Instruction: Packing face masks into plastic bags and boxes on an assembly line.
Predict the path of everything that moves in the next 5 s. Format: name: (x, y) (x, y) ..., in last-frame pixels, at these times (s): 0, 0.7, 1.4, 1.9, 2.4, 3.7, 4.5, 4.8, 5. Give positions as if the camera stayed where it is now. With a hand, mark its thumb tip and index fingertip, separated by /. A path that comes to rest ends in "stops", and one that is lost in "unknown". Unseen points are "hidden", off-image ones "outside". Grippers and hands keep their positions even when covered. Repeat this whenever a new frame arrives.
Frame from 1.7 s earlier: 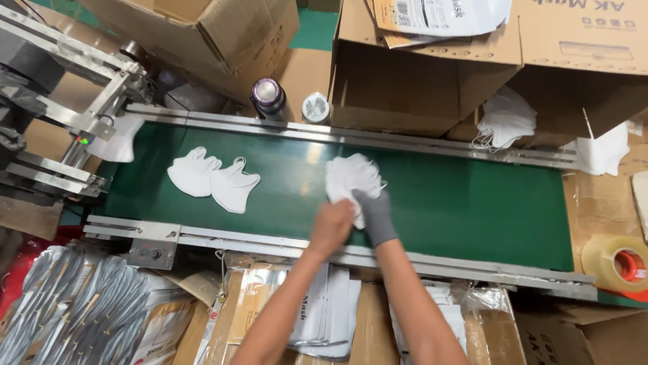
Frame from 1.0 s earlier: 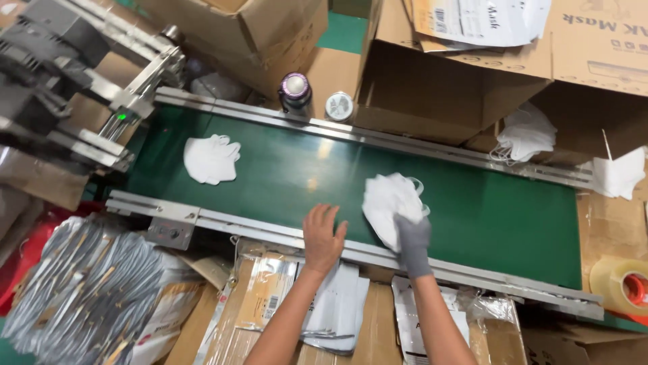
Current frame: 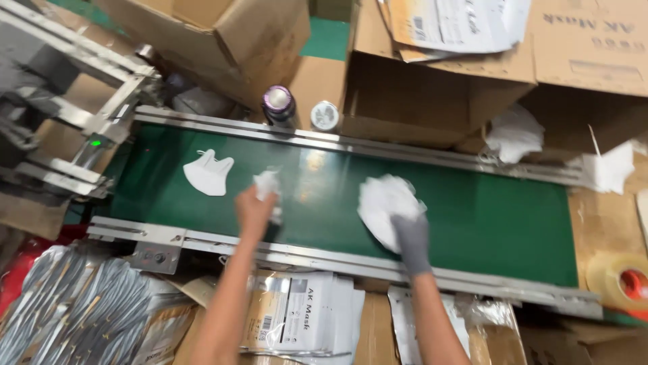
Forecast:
stack of white face masks: (390, 208) (321, 224) (358, 239) (340, 253) (336, 266) hidden hidden hidden hidden
AK Mask plastic bag: (289, 313) (289, 313) (287, 310) (291, 294) (313, 294) (342, 343) (412, 262) (437, 283) (437, 283)
left hand: (276, 195)/(268, 193) (325, 227)/(314, 209) (321, 297)/(313, 295) (320, 281)/(316, 274) (336, 269)/(334, 270) (328, 292)/(325, 290) (286, 277)/(289, 277) (331, 254)/(329, 248) (368, 245)/(367, 235)
right hand: (386, 223)/(397, 205) (340, 238)/(349, 206) (368, 242)/(371, 222) (352, 261)/(345, 250) (341, 272)/(353, 255) (339, 303)/(344, 294) (422, 252)/(426, 237) (414, 235)/(422, 221) (395, 236)/(398, 230)

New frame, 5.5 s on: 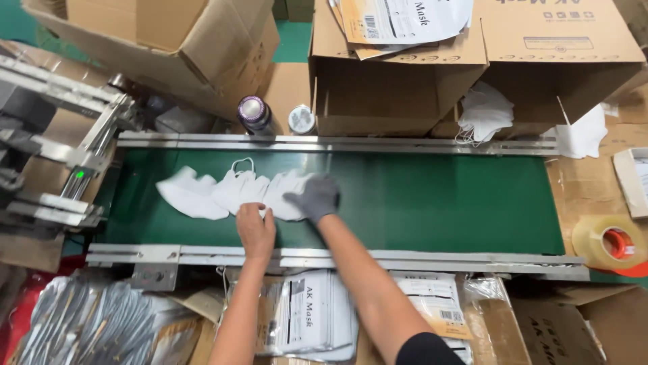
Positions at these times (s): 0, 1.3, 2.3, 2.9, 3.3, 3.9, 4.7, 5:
stack of white face masks: (289, 195) outside (263, 216) outside outside outside (383, 185) (326, 196)
small bunch of white masks: hidden hidden (199, 199) (199, 199) (199, 199) (199, 199) (294, 176) hidden
left hand: (270, 212)/(263, 208) (331, 253)/(304, 226) (333, 242)/(331, 230) (334, 271)/(306, 240) (337, 273)/(309, 234) (342, 285)/(316, 242) (296, 186)/(289, 183) (316, 213)/(304, 197)
right hand: (289, 195)/(314, 190) (364, 230)/(367, 215) (343, 210)/(344, 197) (400, 231)/(400, 216) (409, 229)/(408, 217) (419, 245)/(418, 231) (387, 208)/(387, 197) (339, 202)/(345, 166)

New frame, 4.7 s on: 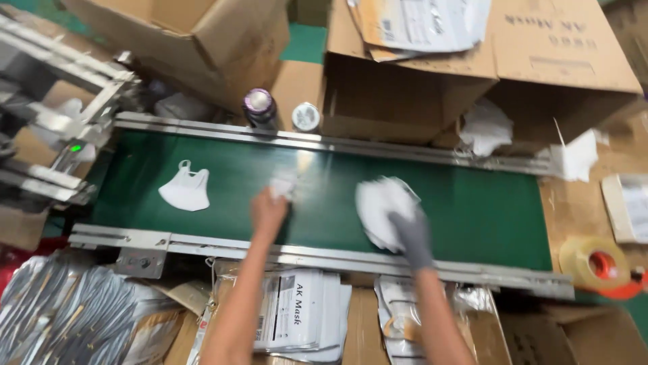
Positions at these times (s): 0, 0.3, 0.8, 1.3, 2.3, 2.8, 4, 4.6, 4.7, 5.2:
stack of white face masks: (386, 211) (312, 217) (313, 228) (392, 208) (320, 321) hidden hidden hidden hidden hidden
AK Mask plastic bag: (268, 309) (268, 309) (268, 309) (269, 320) (290, 342) (319, 308) outside (421, 358) stops
left hand: (283, 198)/(276, 194) (302, 227)/(291, 209) (316, 244)/(289, 218) (294, 325)/(292, 325) (314, 343)/(312, 345) (328, 341)/(345, 323) (248, 293)/(243, 294) (293, 341)/(297, 335) (279, 330)/(280, 324) (318, 292)/(313, 277)
right hand: (372, 225)/(373, 214) (327, 217)/(334, 181) (328, 244)/(330, 231) (340, 254)/(343, 232) (325, 329)/(337, 306) (348, 322)/(336, 311) outside (427, 340)/(438, 318) (424, 321)/(441, 298) (319, 242)/(335, 243)

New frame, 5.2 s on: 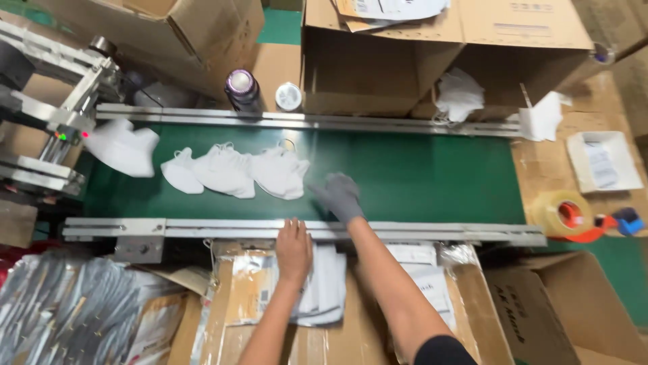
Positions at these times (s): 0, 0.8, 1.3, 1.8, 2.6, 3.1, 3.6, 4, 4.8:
stack of white face masks: (278, 172) (303, 166) (332, 194) (326, 193) (348, 203) (360, 202) (364, 199) (366, 199) (390, 174)
small bunch of white masks: (181, 172) (181, 172) (181, 172) (185, 159) hidden hidden hidden hidden hidden
small bunch of white masks: hidden hidden hidden hidden (172, 166) (172, 166) (172, 166) (172, 166) (221, 149)
left hand: (308, 236)/(303, 223) (300, 196)/(300, 190) (295, 209)/(279, 192) (216, 163)/(195, 157) (301, 219)/(271, 192) (295, 238)/(277, 202) (293, 234)/(279, 199) (293, 232)/(280, 198) (253, 163)/(242, 157)
right hand: (310, 191)/(325, 194) (309, 172)/(311, 160) (335, 196)/(344, 182) (332, 195)/(340, 182) (349, 206)/(353, 193) (362, 203)/(367, 191) (365, 198)/(372, 185) (369, 199)/(377, 186) (367, 169)/(374, 158)

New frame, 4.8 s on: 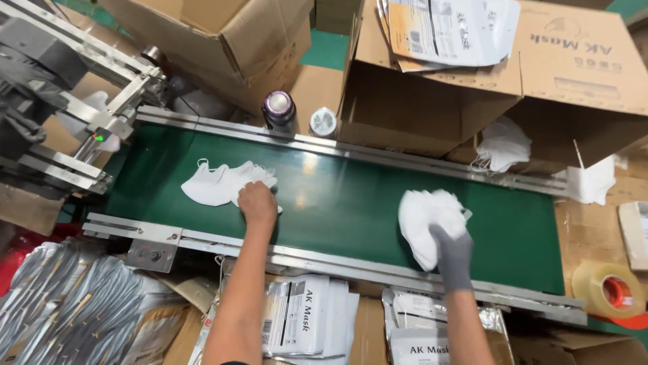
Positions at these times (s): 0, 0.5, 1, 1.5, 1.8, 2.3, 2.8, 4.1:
stack of white face masks: (430, 223) (313, 223) (308, 237) (365, 221) (337, 273) (324, 301) hidden hidden
AK Mask plastic bag: (286, 316) (286, 316) (286, 316) (273, 322) (274, 326) (276, 330) (288, 296) (324, 348)
left hand: (281, 193)/(271, 186) (310, 240)/(300, 206) (309, 253)/(291, 207) (299, 317)/(297, 320) (311, 302)/(305, 301) (304, 312)/(301, 307) (300, 303)/(292, 284) (300, 291)/(295, 292)
right hand: (405, 214)/(411, 202) (318, 228)/(323, 191) (317, 246)/(320, 211) (349, 230)/(347, 213) (343, 273)/(342, 255) (330, 301)/(336, 283) (329, 304)/(322, 288) (329, 327)/(337, 323)

